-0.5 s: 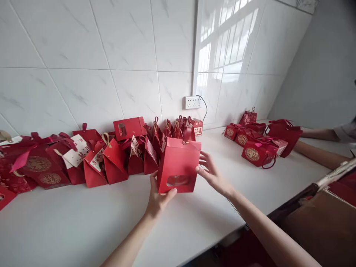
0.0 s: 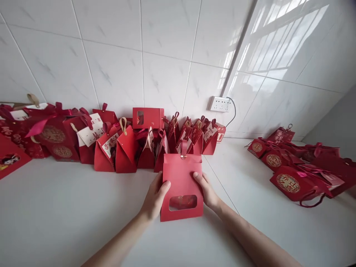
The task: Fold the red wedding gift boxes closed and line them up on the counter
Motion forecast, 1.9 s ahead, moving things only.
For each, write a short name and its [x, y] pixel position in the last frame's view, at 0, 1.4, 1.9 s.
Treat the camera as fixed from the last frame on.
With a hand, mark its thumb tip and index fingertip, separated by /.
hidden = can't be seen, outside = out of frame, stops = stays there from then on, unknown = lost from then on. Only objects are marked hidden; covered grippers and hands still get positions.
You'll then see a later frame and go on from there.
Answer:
left hand: [171, 178]/[175, 171] [168, 184]/[177, 174] [168, 185]/[177, 175]
right hand: [192, 170]/[183, 172] [200, 191]/[187, 185] [198, 191]/[195, 192]

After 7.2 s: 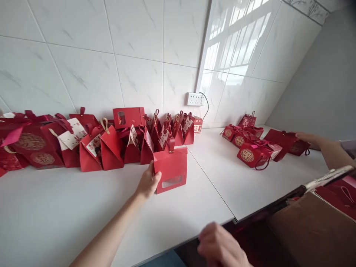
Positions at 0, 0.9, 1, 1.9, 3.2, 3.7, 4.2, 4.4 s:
red gift box with oval window: [171, 170] [168, 172] [165, 174] [163, 175] [164, 162] [172, 157] [172, 173] [168, 168]
left hand: [161, 170]/[162, 165] [160, 173]/[164, 163] [155, 174]/[159, 161] [150, 174]/[164, 162] [143, 160]/[143, 155] [166, 184]/[164, 164] [168, 191]/[171, 178] [165, 189]/[168, 179]
right hand: [206, 254]/[197, 257] [177, 153]/[175, 155] [175, 156]/[175, 158] [171, 160]/[173, 164] [172, 154]/[171, 157] [175, 158]/[171, 159] unknown

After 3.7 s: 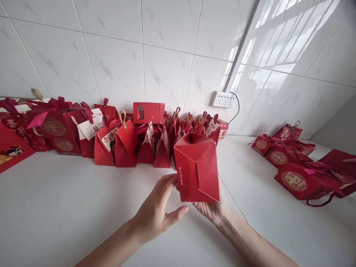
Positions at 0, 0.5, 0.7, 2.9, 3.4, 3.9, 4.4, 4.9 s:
red gift box with oval window: [197, 169] [193, 191] [188, 181] hidden hidden hidden hidden hidden
red triangular gift box with white patterned tag: [185, 145] [185, 145] [185, 145] [185, 145] [185, 145] [185, 145] [186, 147] [196, 147]
left hand: [184, 203]/[184, 176] [186, 214]/[192, 198] [182, 211]/[187, 196] unknown

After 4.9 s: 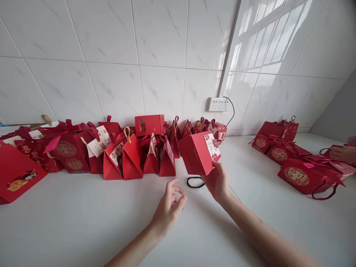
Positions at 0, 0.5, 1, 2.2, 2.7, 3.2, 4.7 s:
red triangular gift box with white patterned tag: [199, 153] [186, 175] [182, 177] [223, 149] [220, 147] stops
red triangular gift box with pink tag: [167, 160] [167, 160] [167, 160] [167, 160] [167, 160] [172, 158] [180, 177]
left hand: [183, 193]/[178, 181] [177, 202]/[155, 169] [175, 201]/[156, 168] [188, 227]/[199, 219] [182, 212]/[188, 205] [171, 197]/[175, 192] [174, 194]/[162, 172]
right hand: [212, 160]/[208, 158] [202, 168]/[193, 172] [202, 168]/[191, 171] [225, 160]/[231, 155] [225, 156]/[231, 151] [179, 163]/[182, 170] [183, 188]/[176, 186]

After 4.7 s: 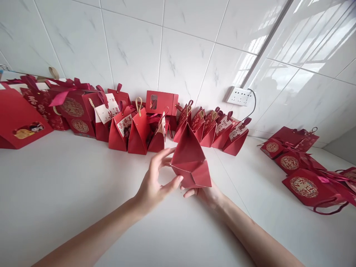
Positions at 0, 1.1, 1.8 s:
red triangular gift box with pink tag: [190, 160] [182, 163] [179, 160]
left hand: [180, 175]/[172, 150] [165, 162]/[175, 165] [164, 155]/[175, 159]
right hand: [188, 172]/[180, 168] [207, 164]/[198, 167] [202, 164]/[200, 174]

